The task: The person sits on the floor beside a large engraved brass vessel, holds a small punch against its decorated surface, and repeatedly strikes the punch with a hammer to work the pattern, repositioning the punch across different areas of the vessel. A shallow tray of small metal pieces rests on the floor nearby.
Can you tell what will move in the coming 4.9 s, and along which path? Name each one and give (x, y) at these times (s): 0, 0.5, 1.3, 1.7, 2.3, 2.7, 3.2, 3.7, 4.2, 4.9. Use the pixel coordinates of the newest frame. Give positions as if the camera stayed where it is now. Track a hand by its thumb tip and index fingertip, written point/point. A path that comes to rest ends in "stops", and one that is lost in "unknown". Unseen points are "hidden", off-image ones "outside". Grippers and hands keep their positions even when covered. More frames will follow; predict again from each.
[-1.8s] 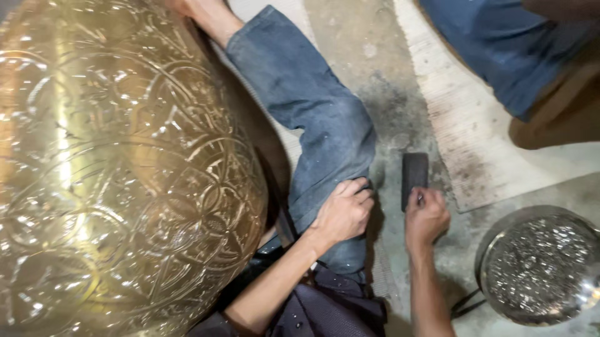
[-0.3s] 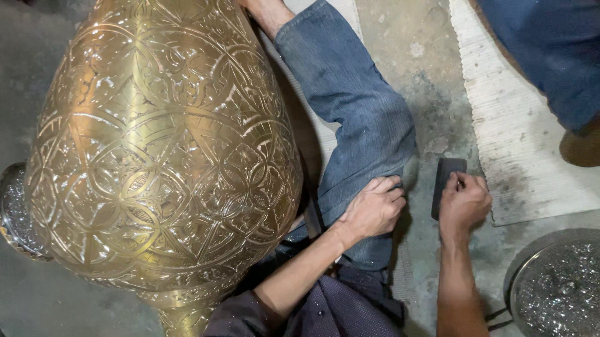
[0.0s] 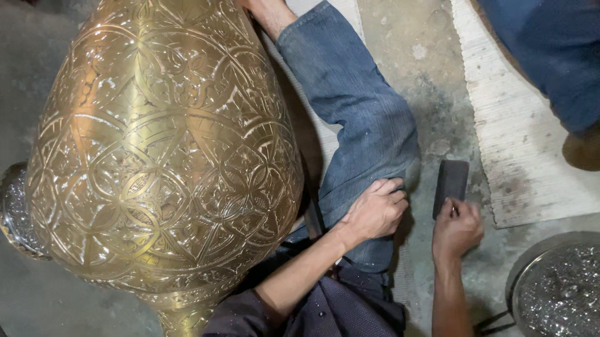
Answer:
small engraving punch with orange-brown handle: (455, 211) (457, 198) (454, 208) (453, 209) (464, 178) (462, 184) (466, 179) (459, 193) (463, 207) (471, 190)
left hand: (400, 215)/(402, 208) (397, 214)/(399, 207) (401, 212)/(402, 204) (399, 209)/(400, 201) (399, 207)/(402, 196) (401, 209)/(405, 196) (404, 206)/(405, 196) (402, 205)/(403, 198) (403, 204)/(407, 195) (431, 202)/(431, 193)
right hand: (449, 189)/(453, 189) (451, 180)/(455, 179) (446, 188)/(450, 187) (446, 186)/(450, 187) (455, 164)/(457, 168) (455, 168)/(459, 170) (456, 164)/(460, 165) (452, 174)/(457, 174) (461, 175)/(467, 174) (472, 159)/(478, 158)

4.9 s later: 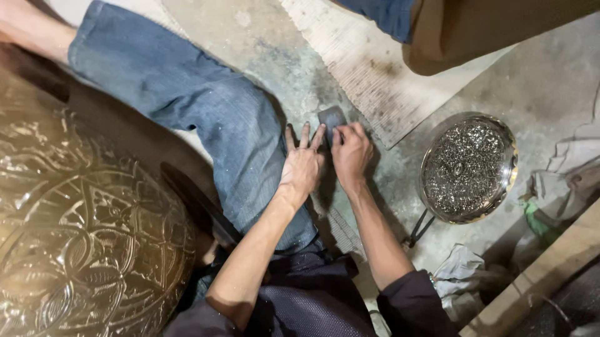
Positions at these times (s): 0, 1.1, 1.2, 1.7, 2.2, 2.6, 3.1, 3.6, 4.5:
small engraving punch with orange-brown handle: (341, 139) (328, 135) (318, 134) (166, 219) (83, 267) (8, 311) outside outside outside
flat wooden striking mallet: (204, 211) (204, 211) (204, 211) (204, 211) (204, 211) (204, 211) (204, 211) (267, 199) (139, 125)
left hand: (324, 163)/(321, 154) (340, 130)/(331, 97) (320, 122)/(323, 108) (83, 228)/(180, 216) (61, 331)/(73, 291) outside outside outside outside
right hand: (328, 112)/(333, 108) (327, 112)/(318, 107) (322, 118)/(313, 118) (199, 210)/(181, 193) (139, 265)/(129, 251) (143, 278)/(176, 268) (230, 198)/(236, 177) (257, 183)/(255, 166) (227, 172)/(232, 150)

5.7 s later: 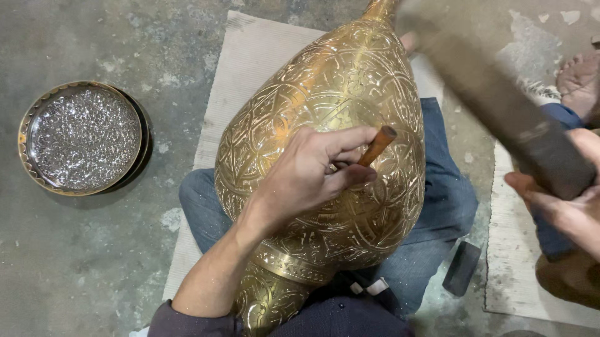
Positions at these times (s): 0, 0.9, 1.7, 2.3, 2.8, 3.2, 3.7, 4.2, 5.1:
small engraving punch with orange-brown handle: (372, 153) (361, 153) (356, 159) (347, 166) (341, 171) (337, 176) (334, 179) (333, 182) (332, 192)
flat wooden striking mallet: (497, 98) (505, 82) (468, 85) (411, 126) (455, 96) (395, 131) (396, 108) (457, 94) (406, 149)
left hand: (375, 169)/(391, 137) (365, 172)/(375, 142) (361, 178)/(364, 145) (349, 182)/(358, 152) (345, 193)/(346, 175) (340, 194)/(340, 160) (340, 196)/(340, 162) (334, 197)/(338, 165) (340, 208)/(336, 180)
right hand: (520, 186)/(527, 159) (508, 172)/(514, 138) (492, 158)/(504, 147) (493, 168)/(500, 137) (471, 154)/(481, 120) (476, 163)/(478, 139) (461, 161)/(480, 138) (464, 162)/(475, 136) (472, 171)/(479, 144)

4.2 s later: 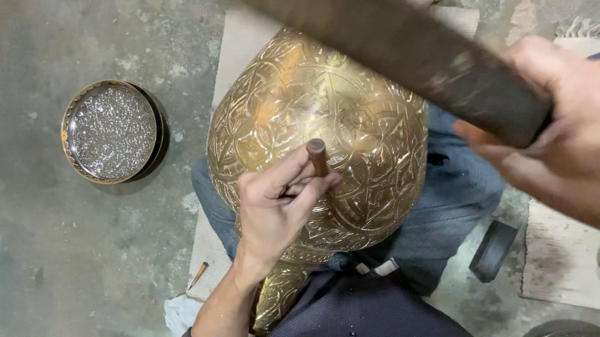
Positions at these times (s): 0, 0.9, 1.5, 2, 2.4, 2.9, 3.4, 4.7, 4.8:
small engraving punch with orange-brown handle: (320, 161) (322, 171) (289, 126) (382, 135) (375, 140) (383, 152) (388, 154) (394, 166) (395, 168)
flat wooden striking mallet: (408, 51) (352, 121) (507, 158) (426, 172) (434, 164) (449, 144) (459, 143) (464, 143) (553, 182)
left hand: (323, 176)/(322, 143) (331, 187)/(325, 158) (306, 146)/(299, 112) (384, 167)/(396, 114) (373, 168)/(388, 120) (374, 178)/(390, 148) (382, 181)/(404, 148) (387, 187)/(416, 161) (386, 187)/(422, 154)
right hand: (467, 130)/(478, 98) (479, 140)/(486, 107) (459, 210)/(468, 192) (439, 215)/(456, 199) (471, 211)/(480, 182) (493, 192)/(504, 169) (489, 197)/(502, 174) (482, 197)/(498, 169) (493, 194)/(519, 165)

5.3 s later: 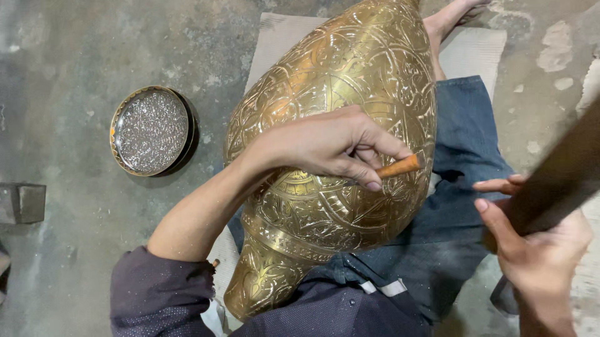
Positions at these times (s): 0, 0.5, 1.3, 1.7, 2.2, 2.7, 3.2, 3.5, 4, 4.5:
small engraving punch with orange-brown handle: (392, 169) (395, 172) (389, 177) (383, 176) (384, 178) (383, 179) (380, 183) (386, 185) (383, 183) (281, 108)
flat wooden striking mallet: (558, 183) (556, 159) (543, 212) (453, 176) (446, 171) (446, 170) (447, 172) (467, 175) (446, 181) (477, 162)
left hand: (376, 187)/(416, 160) (379, 187)/(418, 166) (370, 190)/(412, 174) (365, 191)/(403, 177) (366, 194)/(404, 178) (365, 193)/(407, 177) (363, 198)/(402, 189) (367, 200)/(405, 187) (358, 198)/(394, 186) (293, 124)/(292, 93)
right hand: (475, 204)/(507, 181) (470, 207)/(497, 186) (467, 218)/(493, 199) (460, 223)/(475, 203) (455, 218)/(478, 199) (455, 223)/(474, 202) (452, 225)/(468, 207) (450, 223)/(472, 211) (455, 242)/(472, 217) (440, 224)/(455, 205)

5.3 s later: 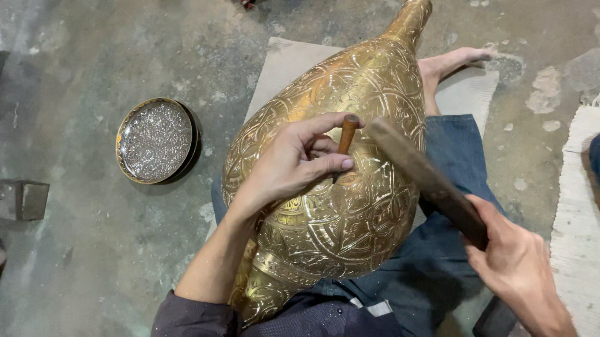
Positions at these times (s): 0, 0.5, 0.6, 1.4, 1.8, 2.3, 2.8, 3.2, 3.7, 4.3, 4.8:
small engraving punch with orange-brown handle: (345, 143) (363, 155) (364, 153) (355, 158) (352, 151) (357, 161) (360, 163) (360, 159) (357, 163) (349, 166) (344, 169)
flat wooden striking mallet: (431, 183) (451, 162) (484, 142) (506, 98) (556, 98) (469, 112) (457, 129) (503, 105) (451, 105) (544, 104) (420, 114)
left hand: (352, 165)/(358, 120) (361, 177)/(378, 140) (362, 175)/(379, 139) (355, 173)/(366, 136) (350, 170)/(363, 131) (356, 180)/(371, 143) (353, 182)/(371, 146) (358, 179)/(373, 137) (356, 184)/(372, 148) (346, 183)/(356, 147) (344, 186)/(348, 153)
right hand: (465, 239)/(470, 193) (500, 207)/(504, 177) (500, 202)/(511, 173) (493, 195)/(505, 163) (508, 191)/(511, 180) (508, 182)/(503, 157) (524, 195)/(517, 168) (505, 180)/(501, 157) (506, 180)/(493, 155) (507, 179)/(504, 161) (506, 173)/(500, 153)

